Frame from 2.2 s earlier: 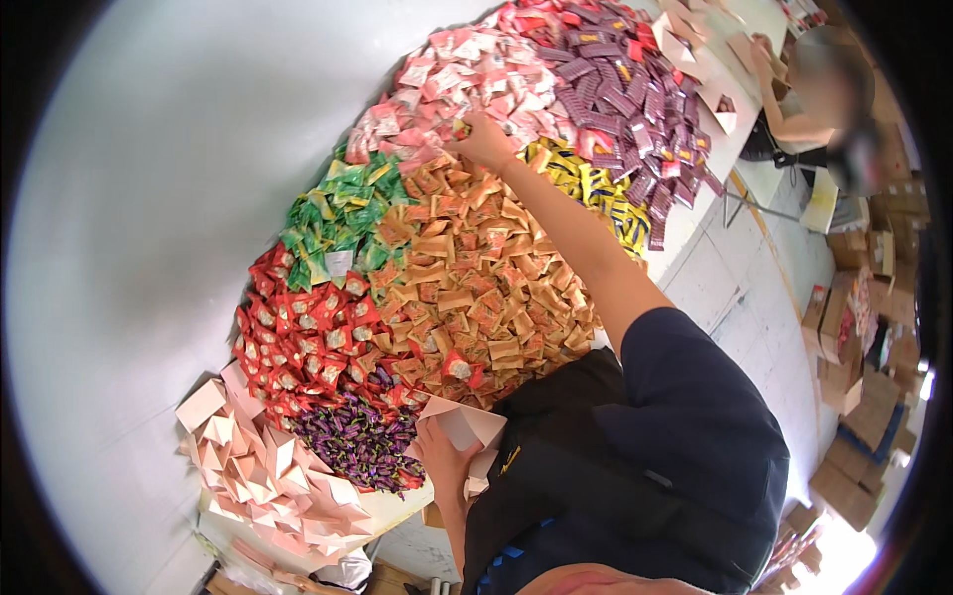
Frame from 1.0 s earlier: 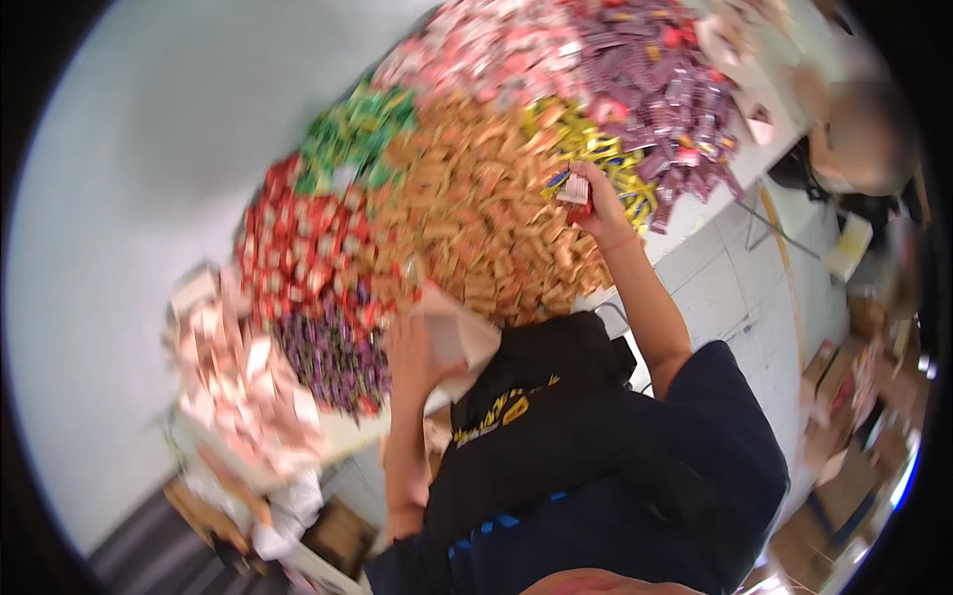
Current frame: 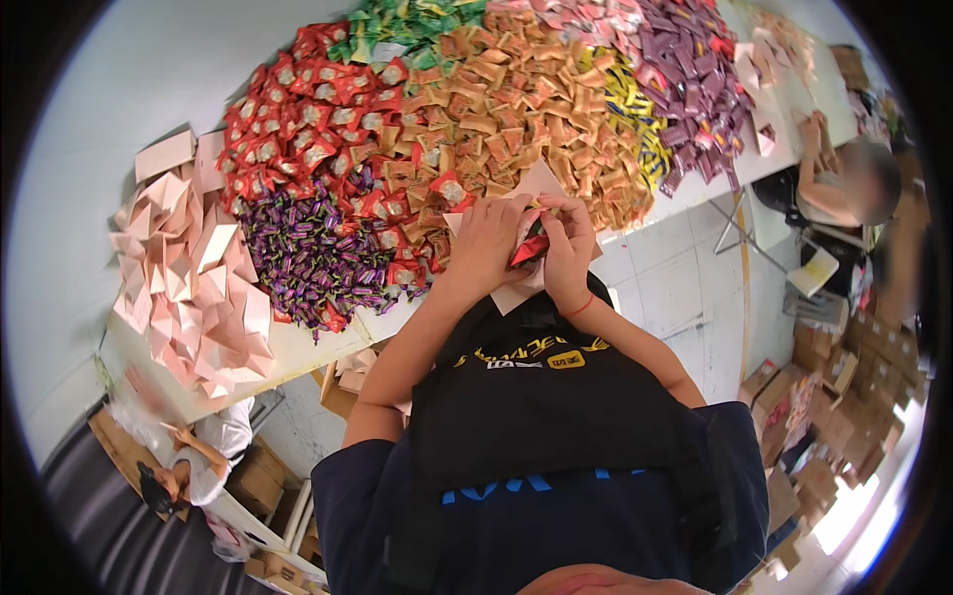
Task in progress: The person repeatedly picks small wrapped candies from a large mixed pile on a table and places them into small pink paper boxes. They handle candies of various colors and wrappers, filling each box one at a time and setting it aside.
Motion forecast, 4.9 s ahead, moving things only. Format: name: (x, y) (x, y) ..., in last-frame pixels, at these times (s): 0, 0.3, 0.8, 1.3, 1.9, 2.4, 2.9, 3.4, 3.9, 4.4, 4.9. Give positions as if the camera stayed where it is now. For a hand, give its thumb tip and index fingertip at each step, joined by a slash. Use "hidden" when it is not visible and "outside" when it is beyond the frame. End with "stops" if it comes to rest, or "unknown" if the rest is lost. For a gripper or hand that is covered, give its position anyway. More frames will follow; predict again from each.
pink paper box: (521, 235) (558, 218) (694, 144) (683, 62) (624, 29) (623, 19) (622, 26) (616, 44) (730, 74) (792, 101) (783, 139)
handful of assorted wrapped candies: (532, 238) (547, 219) (606, 179) (589, 119) (568, 93) (568, 86) hidden hidden hidden hidden hidden
purple and red candy packets: hidden hidden hidden (667, 71) outside (607, 73) (569, 84) (558, 92) (612, 93) (700, 113) (763, 147)
left hand: (526, 266)/(527, 197) (537, 250)/(544, 186) (599, 200)/(609, 134) (586, 141)/(590, 71) (566, 115)/(564, 54) (570, 109)/(559, 41) (569, 113)/(558, 46) (544, 101)/(549, 53) (606, 98)/(604, 64) (683, 109)/(688, 101) (558, 114)/(556, 112)
right hand: (547, 213)/(545, 202) (550, 210)/(550, 191) (605, 183)/(602, 146) (666, 83)/(668, 70) outside/(671, 1) (606, 67)/(601, 68) (568, 95)/(569, 72) (569, 129)/(560, 109) (621, 146)/(615, 123) (699, 159)/(695, 138) (756, 163)/(754, 158)

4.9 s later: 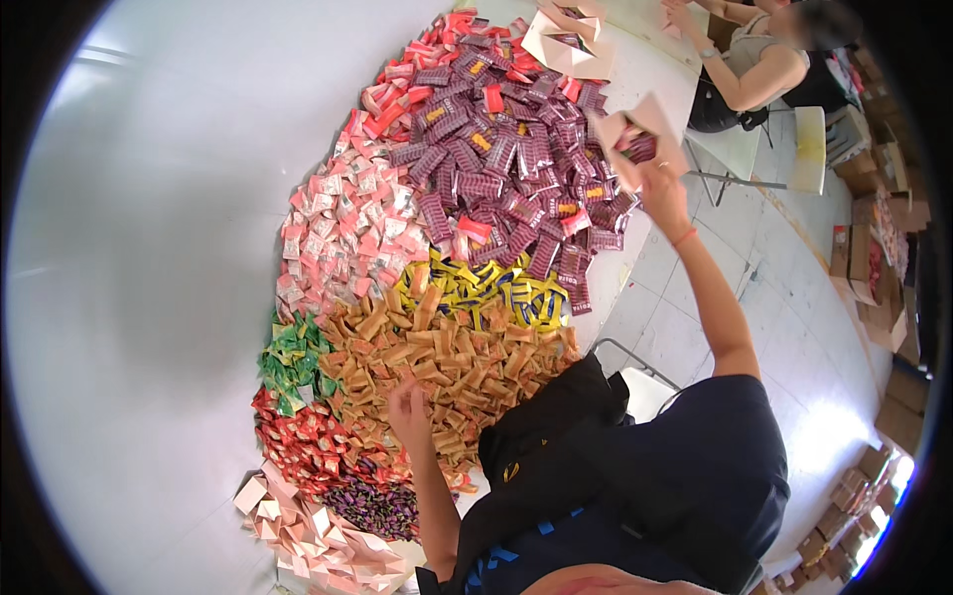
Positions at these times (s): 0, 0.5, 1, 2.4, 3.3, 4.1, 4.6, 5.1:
pink paper box: (637, 144) (617, 86) (626, 101) stops
pink paper box: hidden hidden hidden (384, 548) (436, 553) (403, 556) (402, 548) (397, 536)
handful of assorted wrapped candies: hidden hidden hidden hidden hidden (374, 453) (358, 443) (337, 405)
left hand: (415, 391)/(415, 386) (453, 475)/(456, 473) (410, 525)/(416, 523) (405, 554)/(401, 555) (452, 560)/(430, 549) (413, 565)/(389, 561) (411, 558)/(387, 552) (406, 548)/(382, 540)
right hand: (645, 178)/(640, 173) (628, 111)/(625, 96) (470, 297)/(464, 281) (379, 545)/(374, 545) (437, 552)/(424, 554) (374, 462)/(374, 446) (355, 451)/(352, 443) (338, 417)/(335, 403)

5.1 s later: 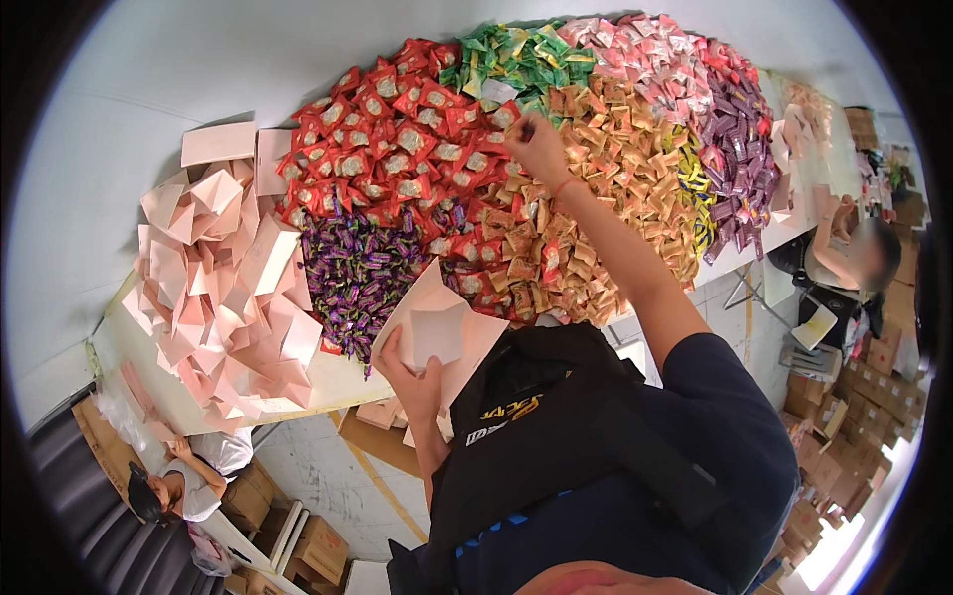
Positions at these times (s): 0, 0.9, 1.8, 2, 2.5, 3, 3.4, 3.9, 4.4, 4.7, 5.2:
pink paper box: (436, 333) (520, 266) (597, 250) (608, 245) (615, 269) (614, 272) (614, 285) (610, 279) (601, 277) (579, 276) (594, 293)
handful of assorted wrapped candies: (523, 132) (647, 92) (695, 179) (707, 199) (685, 236) (704, 246) (666, 264) (685, 283) (599, 275) (576, 269) (614, 264)
left hand: (430, 359)/(400, 327) (506, 291)/(485, 250) (584, 272)/(574, 222) (595, 268)/(579, 223) (603, 290)/(584, 246) (599, 294)/(579, 249) (607, 303)/(591, 258) (601, 304)/(579, 259) (600, 303)/(579, 262) (583, 300)/(558, 263) (591, 312)/(571, 274)
right hand: (507, 142)/(517, 130) (633, 96)/(645, 95) (686, 171)/(692, 173) (698, 197)/(695, 193) (672, 239)/(672, 229) (711, 227)/(709, 197) (648, 266)/(652, 243) (702, 261)/(687, 229) (596, 277)/(599, 264) (577, 282)/(578, 273) (580, 301)/(583, 296)

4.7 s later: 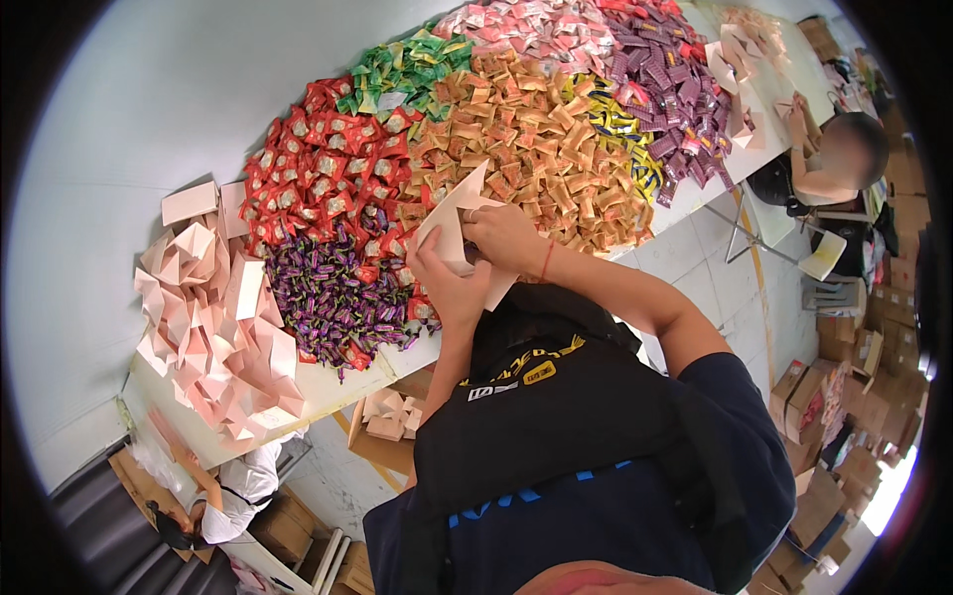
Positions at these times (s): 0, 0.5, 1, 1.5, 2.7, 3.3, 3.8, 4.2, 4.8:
pink paper box: (463, 238) (492, 251) (492, 240) (502, 227) (529, 187) (542, 158) (585, 121) (623, 107) (707, 109)
handful of assorted wrapped candies: (474, 235) (499, 218) (528, 198) (545, 210) (522, 190) (535, 166) (574, 129) (608, 113) hidden
purple and red candy packets: hidden hidden hidden hidden (679, 164) (634, 103) (643, 89) (627, 113) (694, 121)
left hand: (477, 260)/(436, 230) (495, 271)/(459, 238) (481, 263)/(447, 234) (499, 253)/(460, 222) (509, 213)/(476, 184) (527, 183)/(495, 163) (568, 143)/(535, 116) (592, 153)/(559, 122) (660, 128)/(638, 97)
right hand: (477, 246)/(478, 239) (498, 267)/(500, 261) (510, 201)/(513, 207) (558, 164)/(547, 170) (669, 167)/(672, 168) (637, 117)/(640, 118) (643, 101)/(649, 93) (644, 129)/(639, 110) (706, 158)/(704, 149)

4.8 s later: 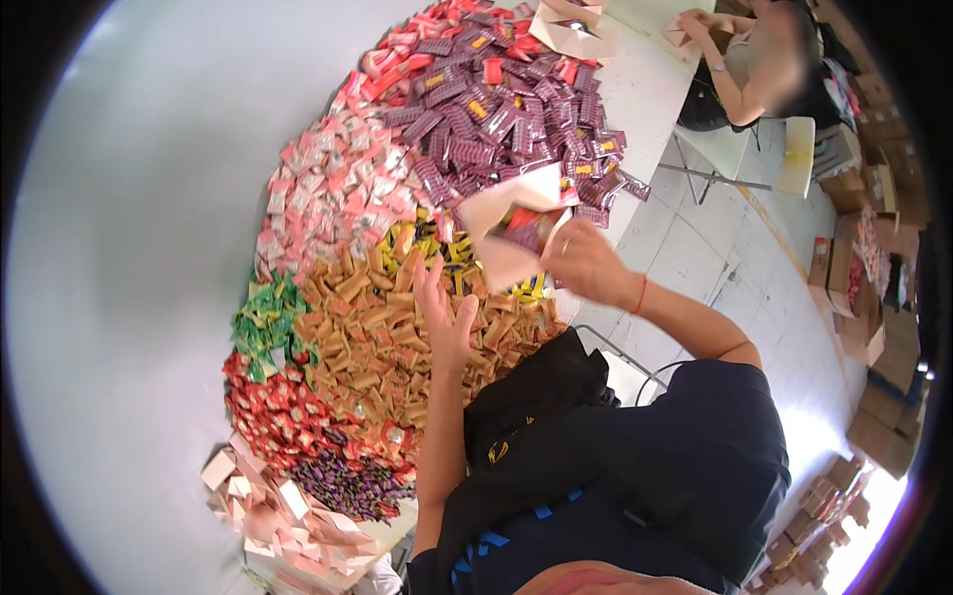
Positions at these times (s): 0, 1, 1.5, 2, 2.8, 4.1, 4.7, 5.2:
pink paper box: (518, 226) (624, 89) stops
pink paper box: hidden hidden hidden hidden hidden (389, 548) (393, 502) (365, 491)
handful of assorted wrapped candies: hidden hidden hidden hidden hidden hidden (364, 454) (348, 408)
left hand: (473, 297)/(437, 260) (463, 433)/(456, 429) (466, 392)/(478, 382) (409, 457)/(415, 449) (443, 382)/(457, 372) (405, 550)/(403, 548) (416, 523)/(404, 517) (394, 501)/(382, 496)
right hand: (560, 269)/(549, 266) (571, 311)/(581, 295) (489, 382)/(484, 360) (546, 286)/(552, 277) (446, 363)/(446, 376) (390, 440)/(387, 434) (368, 456)/(362, 449) (349, 417)/(353, 406)

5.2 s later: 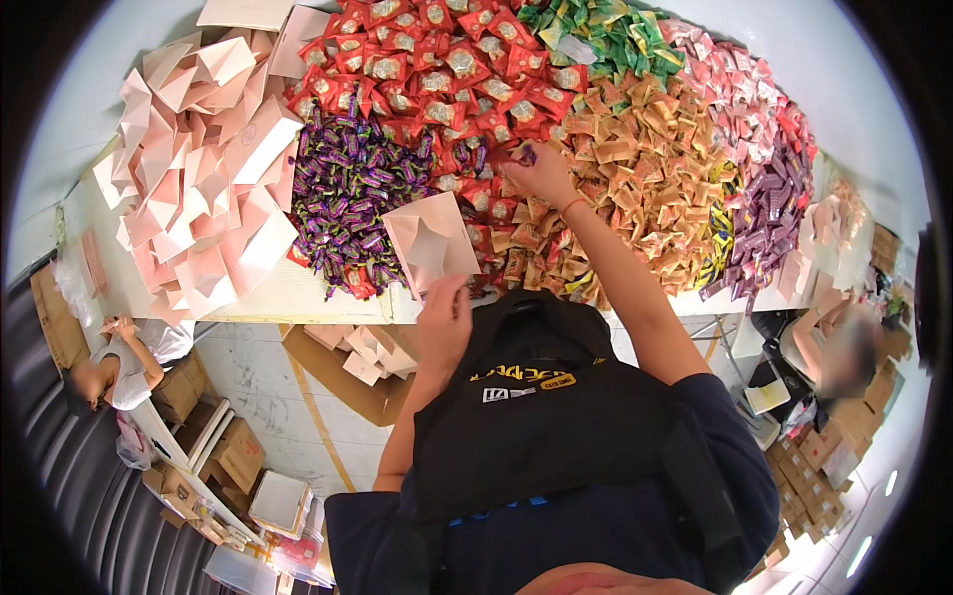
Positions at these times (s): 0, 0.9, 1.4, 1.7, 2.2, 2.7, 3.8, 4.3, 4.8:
pink paper box: (430, 245) (412, 249) (441, 234) (430, 239) (429, 259) (548, 254) (685, 205) (702, 220) (698, 236)
handful of assorted wrapped candies: (523, 156) (498, 150) (630, 57) (517, 115) (492, 141) (709, 216) (764, 157) (724, 238) (720, 247)
left hand: (459, 293)/(455, 275) (431, 293)/(424, 286) (473, 279)/(457, 272) (464, 280)/(448, 273) (463, 295)/(441, 296) (563, 296)/(547, 289) (671, 256)/(687, 234) (683, 272)/(685, 265) (677, 284)/(678, 275)
right hand: (511, 162)/(525, 160) (492, 157)/(500, 149) (619, 59)/(630, 44) (501, 117)/(515, 108) (498, 151)/(502, 135) (704, 216)/(707, 214) (756, 152)/(754, 149) (715, 227)/(718, 214) (726, 221)/(719, 218)

